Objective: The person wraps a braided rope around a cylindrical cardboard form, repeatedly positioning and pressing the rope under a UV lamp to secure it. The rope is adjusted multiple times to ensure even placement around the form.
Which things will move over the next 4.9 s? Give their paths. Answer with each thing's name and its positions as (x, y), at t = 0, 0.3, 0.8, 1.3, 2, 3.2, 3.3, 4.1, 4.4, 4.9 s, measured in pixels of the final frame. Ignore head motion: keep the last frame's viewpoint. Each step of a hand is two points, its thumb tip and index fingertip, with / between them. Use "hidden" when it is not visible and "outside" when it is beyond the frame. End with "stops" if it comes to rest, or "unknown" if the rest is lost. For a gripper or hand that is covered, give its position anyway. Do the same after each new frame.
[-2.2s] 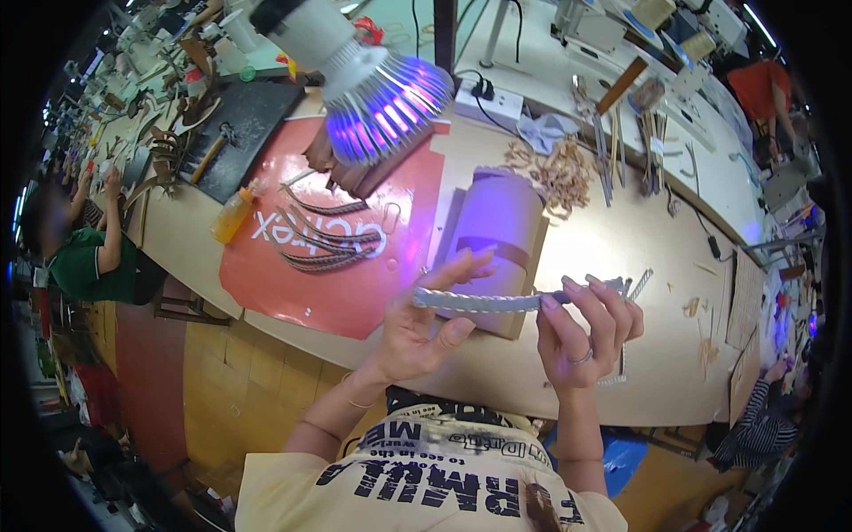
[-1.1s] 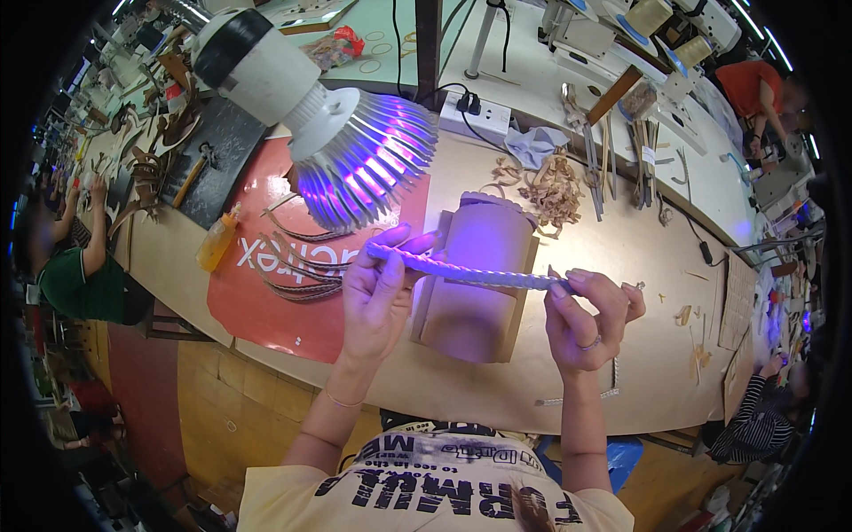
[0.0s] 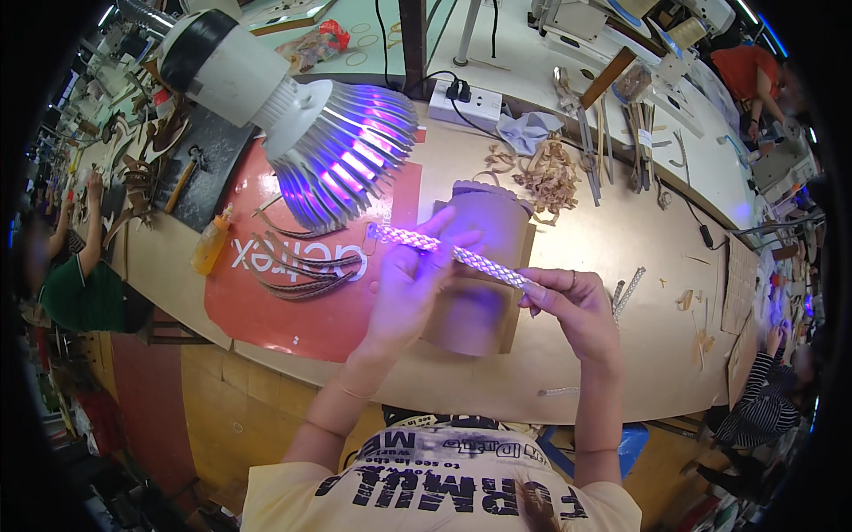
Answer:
silver braided rope: (455, 253) (456, 248) (465, 225) (482, 227) (479, 263) (483, 238) (484, 239) (468, 247) (462, 250) (452, 254)
left hand: (439, 236)/(452, 214) (478, 248)/(489, 238) (474, 220)/(494, 219) (480, 210)/(499, 201) (450, 225)/(473, 231) (462, 272)/(457, 261) (462, 274)/(456, 263) (447, 242)/(444, 217) (441, 248)/(435, 223) (426, 252)/(424, 220)
right hand: (531, 291)/(517, 273) (524, 289)/(511, 289) (539, 261)/(527, 283) (522, 288)/(519, 293) (539, 325)/(539, 322) (505, 248)/(505, 238) (506, 249)/(506, 239) (534, 260)/(534, 274) (484, 251)/(491, 243) (479, 253)/(483, 230)

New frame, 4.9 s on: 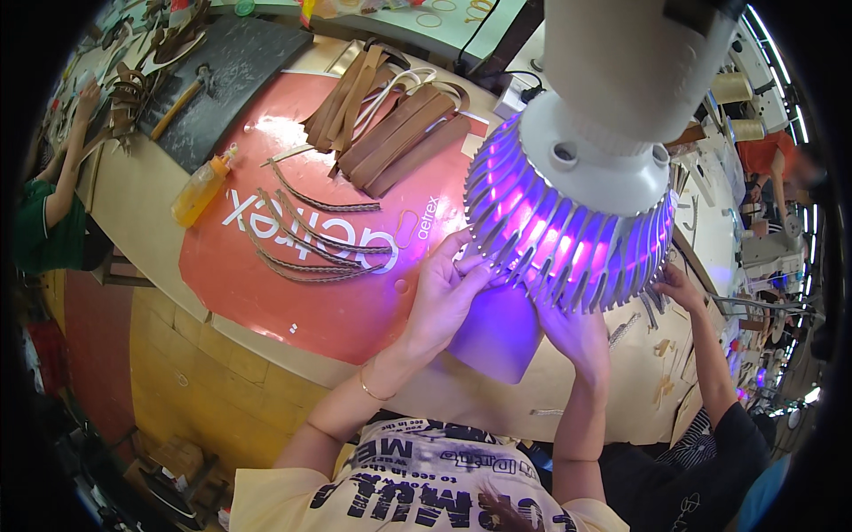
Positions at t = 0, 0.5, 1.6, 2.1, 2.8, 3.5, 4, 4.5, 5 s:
silver braided rope: (506, 275) (506, 275) (511, 283) (512, 283) (521, 284) (532, 281) stops
left hand: (487, 270)/(487, 231) (487, 273)/(484, 233) (481, 257)/(470, 235) (492, 262)/(474, 245) (493, 290)/(510, 259) (482, 306)/(508, 262) (477, 324)/(512, 284) (477, 311)/(501, 275) (514, 345)/(528, 289)
right hand: (531, 280)/(536, 255) (529, 280)/(534, 255) (537, 277)/(549, 252) (540, 275)/(553, 244) (534, 270)/(554, 243) (556, 287)/(575, 279) (546, 288)/(562, 288) (554, 289)/(545, 300) (545, 281)/(545, 297)

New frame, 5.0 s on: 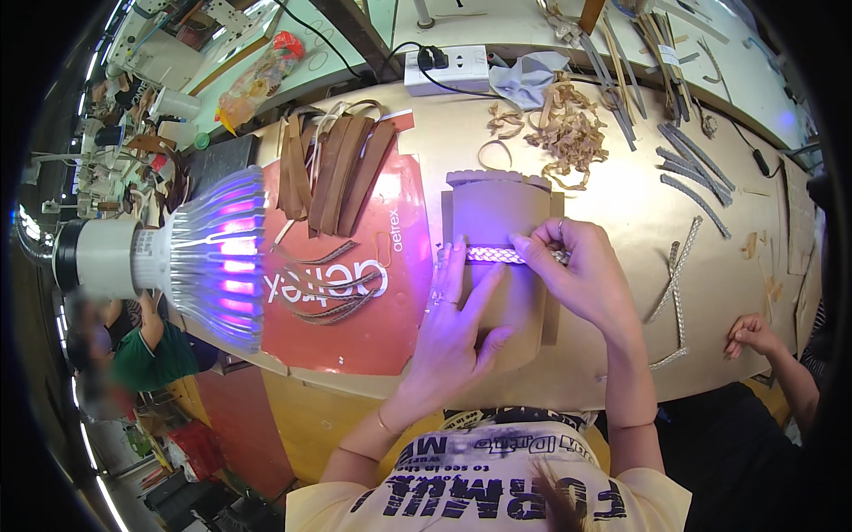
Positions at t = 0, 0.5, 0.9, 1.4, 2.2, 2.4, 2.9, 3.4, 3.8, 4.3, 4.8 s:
silver braided rope: (502, 255) (501, 252) (499, 255) (500, 256) (493, 258) (493, 256) (496, 238) (467, 236) (499, 213) (486, 236) (512, 274)
brown leather strip: (499, 246) (494, 261) (495, 260) (510, 259) (511, 257) (512, 258) (553, 282) (500, 260) (505, 247) (481, 296) (493, 386)
left hand: (511, 325)/(497, 262) (520, 328)/(501, 261) (522, 336)/(502, 261) (525, 340)/(495, 262) (521, 339)/(490, 264) (523, 340)/(490, 264) (494, 313)/(475, 256) (445, 284)/(439, 238) (447, 260)/(445, 239) (446, 268)/(431, 233) (483, 302)/(457, 228)
right hand: (518, 244)/(535, 259) (516, 242)/(539, 249) (523, 249)/(542, 255) (535, 252)/(542, 257) (530, 245)/(541, 266) (533, 243)/(542, 259) (532, 291)/(561, 243) (458, 299)/(507, 228) (522, 273)/(555, 238) (573, 256)/(587, 223) (557, 280)/(574, 237)

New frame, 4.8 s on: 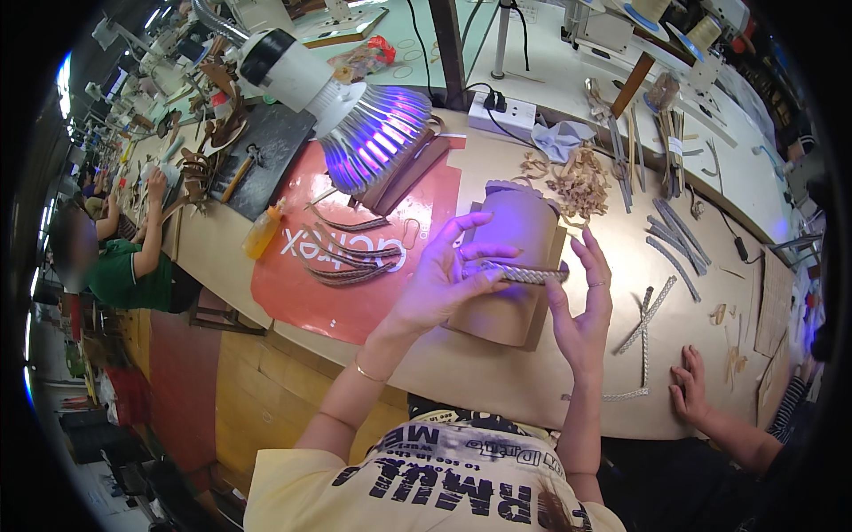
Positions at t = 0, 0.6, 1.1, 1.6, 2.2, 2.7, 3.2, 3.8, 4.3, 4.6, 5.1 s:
silver braided rope: (515, 274) (543, 281) (602, 265) (600, 264) (381, 314) hidden hidden hidden hidden hidden hidden
brown leather strip: (519, 282) (626, 312) (621, 273) (617, 268) (324, 302) stops
silver braided rope: (647, 315) (647, 315) (647, 315) (647, 315) (647, 315) (647, 315) (647, 315) (670, 297) (533, 228) (519, 229) (538, 221)
left hand: (498, 271)/(490, 216) (572, 320)/(591, 248) (604, 274)/(605, 236) (598, 249)/(596, 220) (334, 298)/(335, 279) (295, 276)/(273, 281) (383, 266)/(338, 245) (558, 343)/(568, 293) (475, 214)/(471, 182) (446, 205)/(446, 174) (507, 225)/(497, 187)
right hand: (553, 278)/(572, 248) (620, 313)/(623, 297) (609, 304)/(598, 295) (607, 315)/(599, 300) (497, 361)/(497, 331) outside (647, 360)/(653, 345) (679, 335)/(685, 323) (588, 248)/(581, 230) (560, 269)/(560, 248) (551, 225)/(556, 191)

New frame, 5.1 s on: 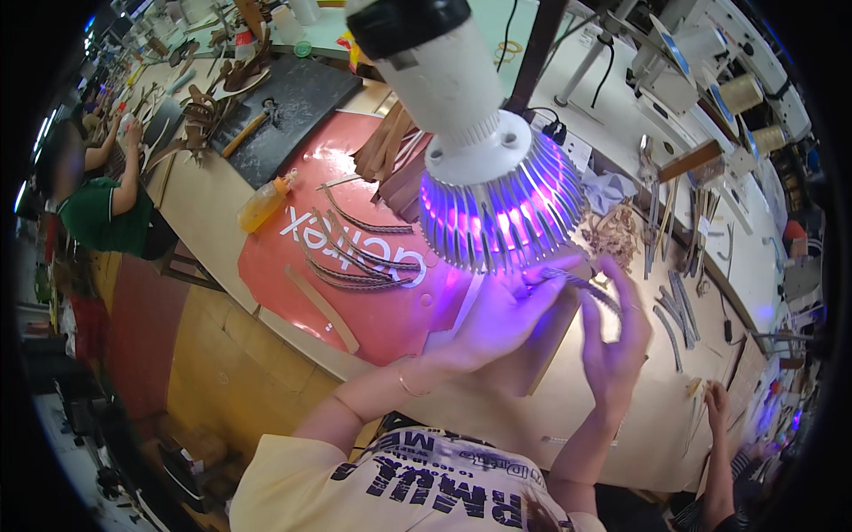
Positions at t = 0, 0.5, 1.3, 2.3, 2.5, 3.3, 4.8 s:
silver braided rope: (580, 283) (567, 296) (584, 286) (605, 341) (612, 314) (540, 292) (538, 293)
brown leather strip: hidden hidden hidden (563, 306) (545, 294) (520, 296) (521, 300)
left hand: (553, 282)/(548, 235) (482, 149)/(491, 140) (447, 197)/(451, 191) (534, 287)/(531, 287) (519, 284)/(521, 283) (511, 287)/(506, 257) (504, 282)/(494, 256)
right hand: (594, 294)/(610, 263) (581, 295)/(578, 296) (592, 289)/(592, 290) (611, 340)/(609, 342) (613, 317)/(612, 318) (546, 295)/(546, 287) (545, 292)/(559, 282)

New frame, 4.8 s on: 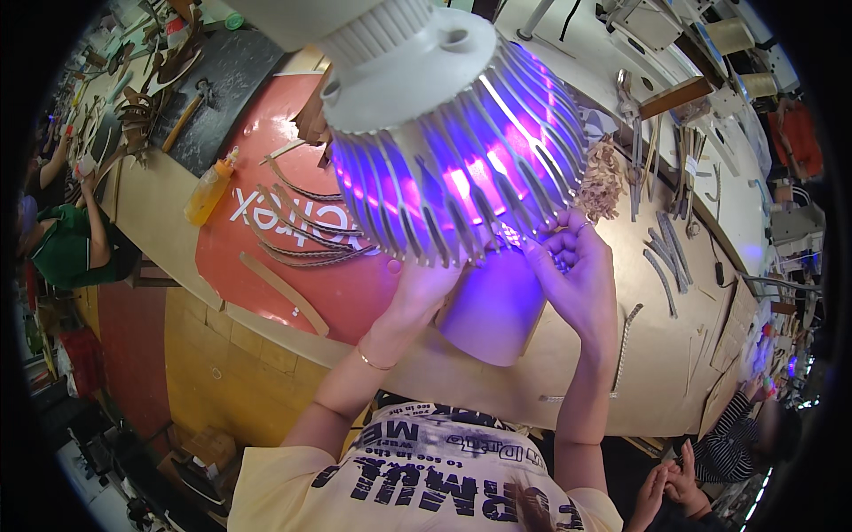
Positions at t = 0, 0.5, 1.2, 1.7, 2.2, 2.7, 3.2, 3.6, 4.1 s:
brown leather strip: (501, 251) hidden hidden hidden hidden hidden hidden hidden (524, 243)
left hand: (479, 232)/(464, 204) (484, 232)/(471, 202) (476, 241)/(463, 206) (469, 241)/(466, 209) (466, 246)/(465, 212) (464, 242)/(466, 211) (467, 242)/(473, 211) (469, 249)/(478, 219) (480, 259)/(506, 225)
right hand: (527, 241)/(541, 228) (531, 233)/(530, 238) (527, 237)/(525, 241) (528, 234)/(525, 239) (526, 234)/(524, 240) (525, 234)/(525, 241) (532, 240)/(551, 217) stops

